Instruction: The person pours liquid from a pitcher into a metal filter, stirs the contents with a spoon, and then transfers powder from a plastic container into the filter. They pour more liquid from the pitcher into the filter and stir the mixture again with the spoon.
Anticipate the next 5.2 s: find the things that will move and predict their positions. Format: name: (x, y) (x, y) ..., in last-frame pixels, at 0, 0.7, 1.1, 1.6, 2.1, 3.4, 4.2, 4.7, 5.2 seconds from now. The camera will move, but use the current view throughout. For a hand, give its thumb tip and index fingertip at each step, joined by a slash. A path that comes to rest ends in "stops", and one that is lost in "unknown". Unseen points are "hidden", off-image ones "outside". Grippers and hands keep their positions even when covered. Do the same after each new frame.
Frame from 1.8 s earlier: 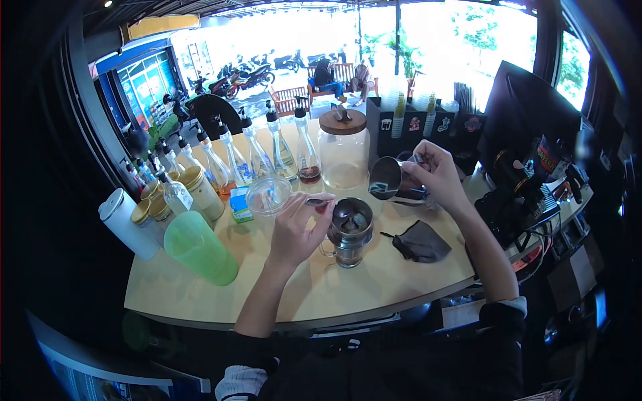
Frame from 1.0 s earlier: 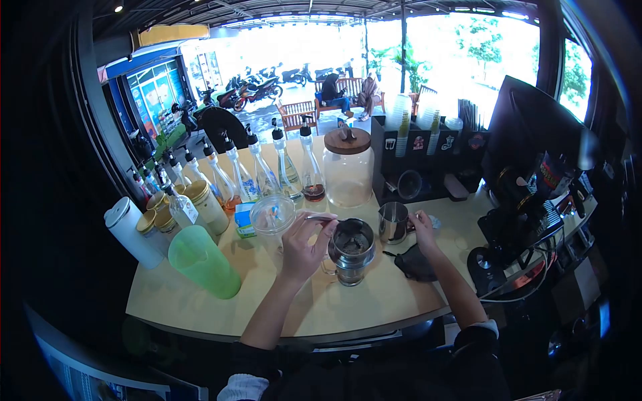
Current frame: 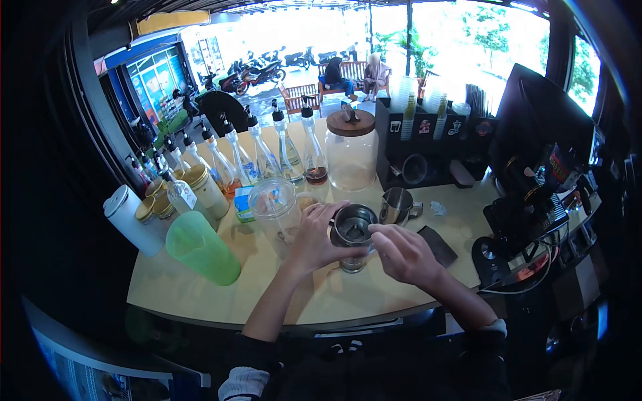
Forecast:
stainless steel pitcher: (396, 207) (396, 207) (396, 207) (396, 207) (396, 207) (396, 207) (396, 207) (396, 212) (412, 187)
metal spoon: (366, 233) (364, 229) (363, 222) (369, 220) (381, 222) (426, 197) (384, 246) stops
metal coffee filter cup: (354, 228) (354, 222) (358, 215) (359, 216) (354, 212) (352, 214) (352, 221) stops
left hand: (364, 251)/(348, 200) (361, 241)/(344, 197) (357, 237)/(345, 189) (358, 241)/(350, 189) (351, 236)/(352, 190) (353, 234)/(347, 186) (356, 240)/(343, 191) (361, 239)/(339, 188) (363, 238)/(345, 181)
right hand: (377, 248)/(375, 234) (378, 253)/(371, 240) (380, 252)/(373, 238) (378, 244)/(376, 234) (400, 214)/(387, 215) (457, 195)/(446, 193) (399, 227)/(397, 218) (412, 203)/(410, 211) (425, 164)/(434, 170)

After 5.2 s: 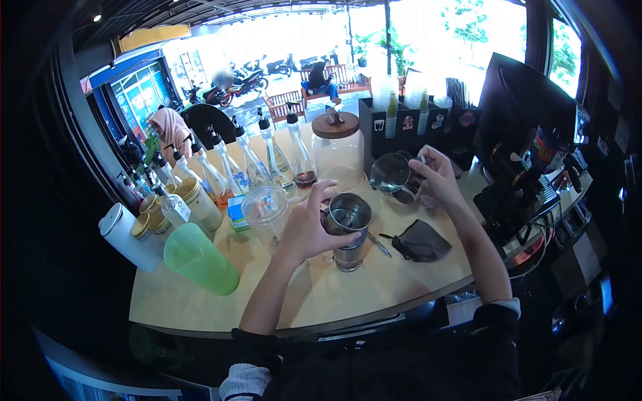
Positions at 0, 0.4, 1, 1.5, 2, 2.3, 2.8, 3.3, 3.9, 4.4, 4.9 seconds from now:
stainless steel pitcher: (395, 177) (387, 177) (381, 179) (381, 179) (378, 178) (381, 177) (368, 177) (383, 183) (385, 179) (389, 180) (389, 208)
left hand: (356, 235)/(334, 181) (358, 232)/(337, 177) (360, 234)/(340, 179) (358, 235)/(339, 180) (362, 235)/(339, 179) (357, 229)/(330, 176) (361, 228)/(330, 179) (352, 226)/(331, 177) (356, 232)/(337, 180) (351, 229)/(325, 179) (351, 228)/(321, 179)
right hand: (410, 158)/(419, 163) (394, 158)/(408, 158) (385, 163)/(396, 161) (380, 165)/(392, 162) (380, 166)/(390, 159) (384, 164)/(394, 157) (369, 165)/(382, 158) (386, 175)/(398, 166) (386, 166)/(399, 163) (397, 160)/(406, 164) (400, 191)/(406, 196)

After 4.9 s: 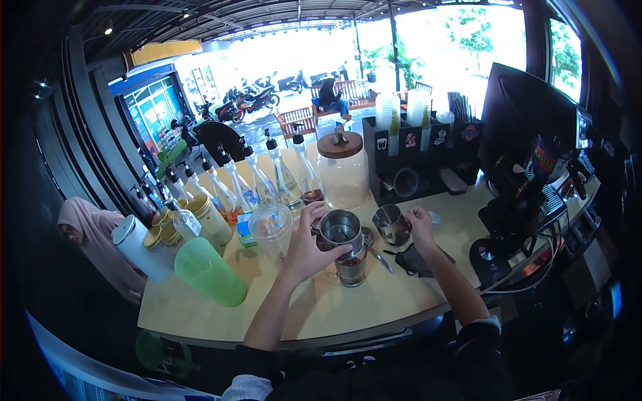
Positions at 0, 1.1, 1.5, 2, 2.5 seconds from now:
metal coffee filter cup: (339, 231) (340, 235) (342, 235) (345, 239) (346, 243)
left hand: (350, 245)/(322, 199) (350, 249)/(324, 204) (352, 250)/(326, 204) (354, 255)/(329, 207) (355, 259)/(331, 210)
right hand: (403, 208)/(409, 213) (390, 256)/(394, 245) stops

